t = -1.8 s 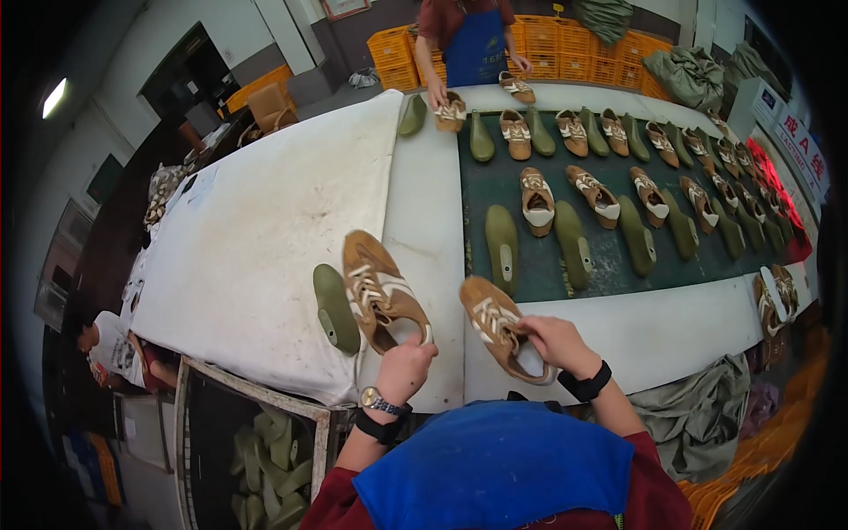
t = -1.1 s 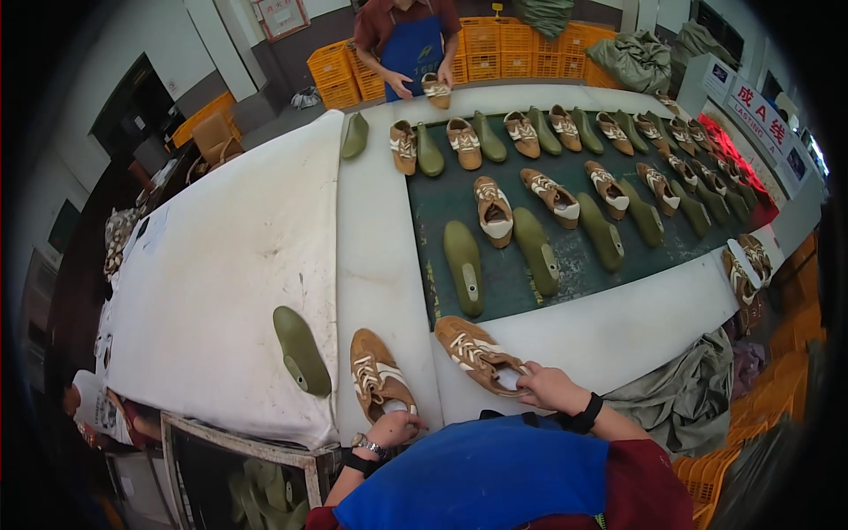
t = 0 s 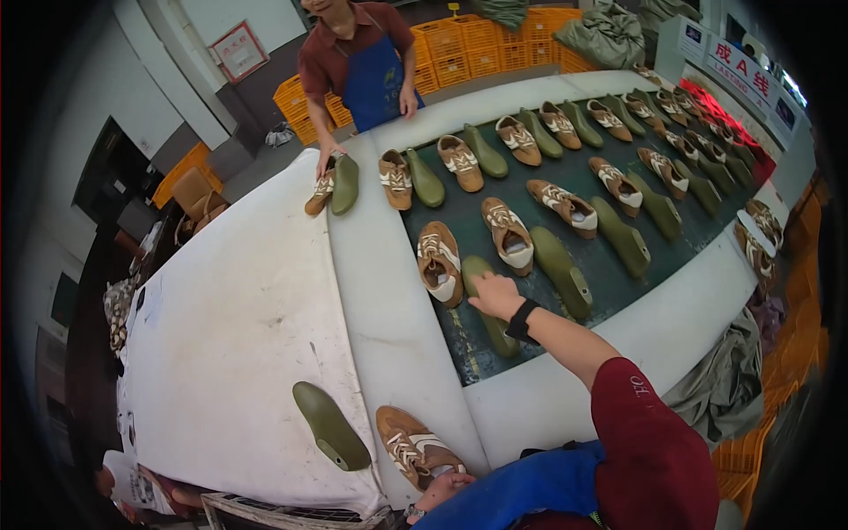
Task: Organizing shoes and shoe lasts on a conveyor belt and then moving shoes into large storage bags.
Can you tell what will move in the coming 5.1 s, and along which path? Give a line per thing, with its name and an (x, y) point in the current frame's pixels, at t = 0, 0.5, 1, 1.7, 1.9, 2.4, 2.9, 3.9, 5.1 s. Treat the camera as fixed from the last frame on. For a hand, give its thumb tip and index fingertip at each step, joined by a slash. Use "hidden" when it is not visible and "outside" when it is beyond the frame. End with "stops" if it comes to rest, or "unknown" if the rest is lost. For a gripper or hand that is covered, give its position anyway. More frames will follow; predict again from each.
brown sneaker with white stripes: (417, 450) (417, 450) (411, 448) outside outside outside outside hidden hidden
left hand: (472, 487)/(474, 484) (472, 487)/(473, 484) (466, 472)/(467, 467) outside outside outside outside unknown
right hand: (473, 303)/(477, 285) (488, 325)/(490, 293) (514, 371)/(513, 352) (521, 349)/(518, 332) (483, 411)/(468, 399) outside outside outside unknown

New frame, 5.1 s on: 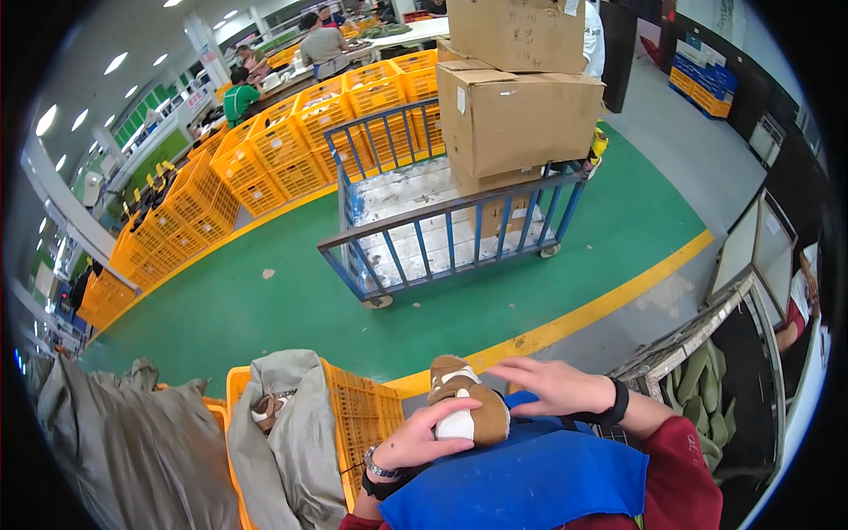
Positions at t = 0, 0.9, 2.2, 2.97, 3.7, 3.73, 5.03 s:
brown sneaker with white stripes: (464, 401) (456, 296) (308, 241) (198, 275) (139, 288) (138, 289) (88, 338)
left hand: (472, 444)/(479, 405) (447, 293)/(428, 275) (327, 249)/(295, 236) (224, 271)/(193, 274) (151, 293)/(140, 290) (149, 295)/(137, 292) (100, 343)/(98, 344)
right hand: (518, 413)/(493, 372) (492, 298)/(439, 279) (335, 241)/(322, 239) (223, 274)/(218, 277) (147, 290)/(147, 293) (145, 291)/(145, 295) (89, 337)/(91, 342)

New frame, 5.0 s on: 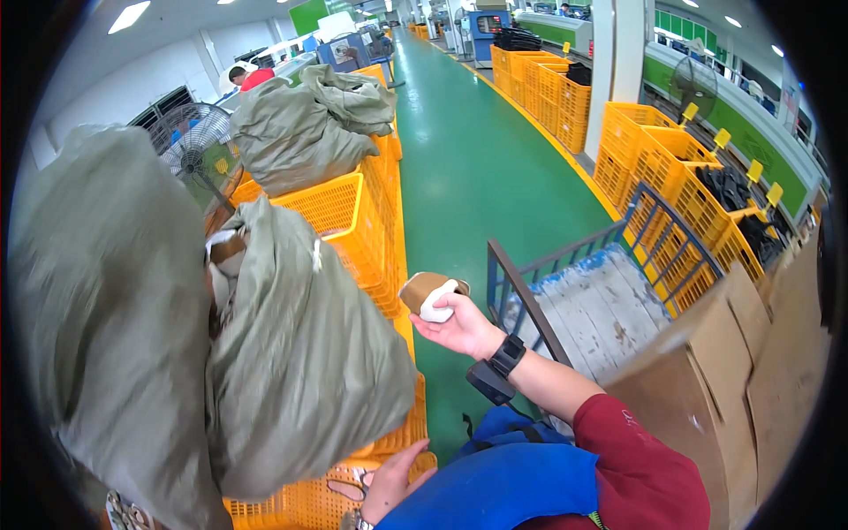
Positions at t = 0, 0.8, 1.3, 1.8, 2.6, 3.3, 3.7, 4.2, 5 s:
brown sneaker with white stripes: (432, 295) (372, 137) (407, 92) (385, 65) (342, 86) stops
left hand: (435, 473)/(424, 442) (385, 215)/(379, 210) (370, 131)/(369, 128) (354, 98)/(356, 88) (360, 98)/(357, 93) (336, 84)/(327, 83) (303, 81)/(301, 65) (310, 88)/(299, 83) (325, 86)/(319, 79)
right hand: (434, 304)/(423, 299) (371, 138)/(369, 149) (417, 107)/(421, 105) (399, 76)/(399, 71) (356, 97)/(352, 96) (348, 87)/(339, 85) (350, 82)/(343, 82) (346, 91)/(340, 92) (350, 84)/(344, 88)

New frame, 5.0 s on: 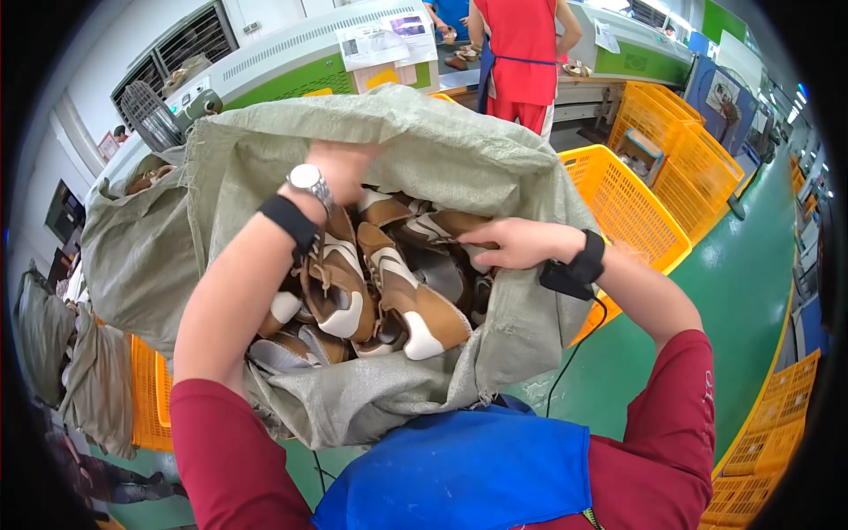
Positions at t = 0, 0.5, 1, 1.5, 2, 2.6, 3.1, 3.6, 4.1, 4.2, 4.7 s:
gray-green woven sack of shoes: (398, 265) (389, 241) (397, 238) (381, 231) (395, 252) (380, 270) (353, 247) (338, 243) (343, 236) (335, 249) (328, 270)
brown sneaker with white stripes: hidden (458, 130) (460, 140) (418, 127) (378, 176) (473, 241) (439, 245) (439, 245) (439, 245) hidden hidden
left hand: (360, 197)/(388, 141) (242, 167)/(251, 134) (243, 143)/(250, 135) (252, 123)/(256, 106) (257, 177)/(273, 194) (215, 267)/(202, 246) (191, 231)/(187, 225) (172, 205)/(169, 208) (177, 202)/(176, 202) (197, 230)/(190, 225) (287, 435)/(259, 410)
right hand: (474, 261)/(458, 243) (473, 95)/(474, 81) (466, 104)/(454, 85) (486, 45)/(471, 64) (474, 92)/(442, 124) (486, 236)/(480, 212) (298, 180)/(284, 163) (275, 209)/(265, 191) (283, 213)/(265, 170) (266, 230)/(252, 192) (340, 143)/(331, 125)

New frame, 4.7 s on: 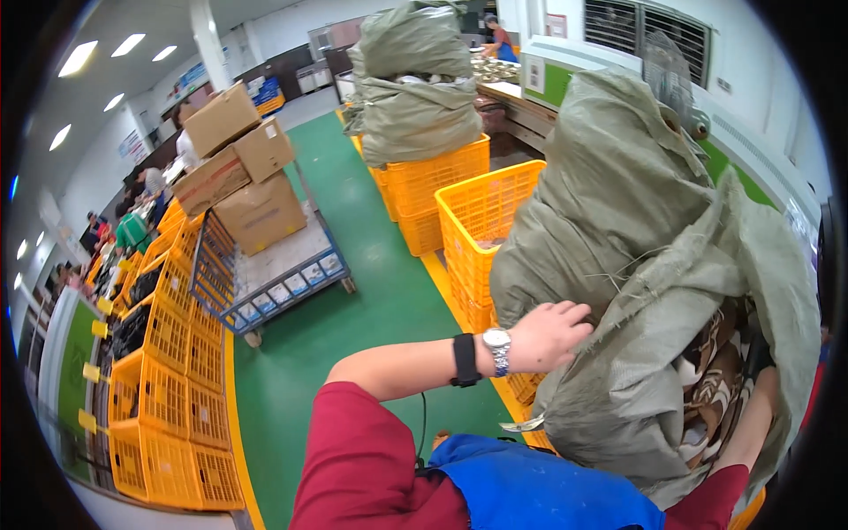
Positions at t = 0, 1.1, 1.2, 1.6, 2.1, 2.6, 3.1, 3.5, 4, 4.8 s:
brown sneaker with white stripes: hidden (340, 219) (327, 203) (303, 168) (289, 138) (291, 108) (301, 95) (305, 88) (315, 80) (347, 69)
left hand: (569, 358)/(592, 330) (333, 239)/(341, 230) (327, 223)/(329, 214) (305, 183)/(292, 179) (289, 148)/(280, 148) (291, 115)/(285, 115) (298, 98)/(295, 98) (301, 91)/(298, 91) (313, 84)/(313, 81) (347, 70)/(348, 68)
right hand: (755, 309)/(763, 293) (367, 201)/(376, 190) (343, 204)/(349, 184) (317, 172)/(307, 163) (294, 143)/(281, 142) (292, 113)/(287, 112) (301, 97)/(299, 98) (307, 90)/(310, 90) (318, 82)/(319, 79) (348, 73)/(351, 69)

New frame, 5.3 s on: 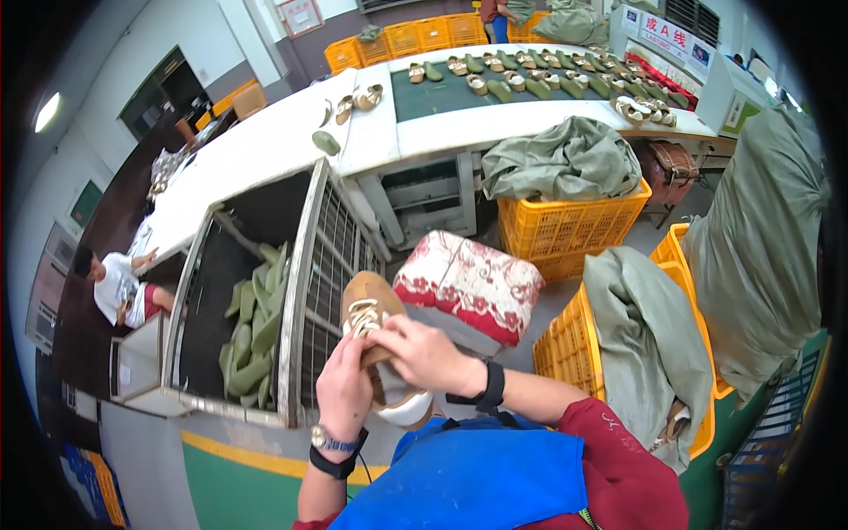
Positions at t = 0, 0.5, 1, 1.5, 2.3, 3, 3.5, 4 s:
green shoe last: (326, 142) (326, 142) (326, 142) (326, 142) (326, 142) (324, 155) (436, 81) (453, 90)
brown sneaker with white stripes: (384, 348) (274, 244) (281, 179) (379, 122) (401, 129) (400, 128) (400, 128) (396, 138)
left hand: (356, 363)/(362, 340) (276, 274)/(254, 247) (251, 259)/(239, 247) (329, 145)/(324, 133) (368, 128)/(368, 120) (326, 155)/(317, 156) (409, 95)/(406, 90) (389, 153)/(374, 145)
right hand: (392, 353)/(373, 335) (289, 247)/(269, 233) (294, 172)/(278, 165) (387, 122)/(377, 115) (408, 141)/(400, 131) (440, 125)/(437, 122) (439, 85)/(431, 91) (435, 103)/(447, 93)

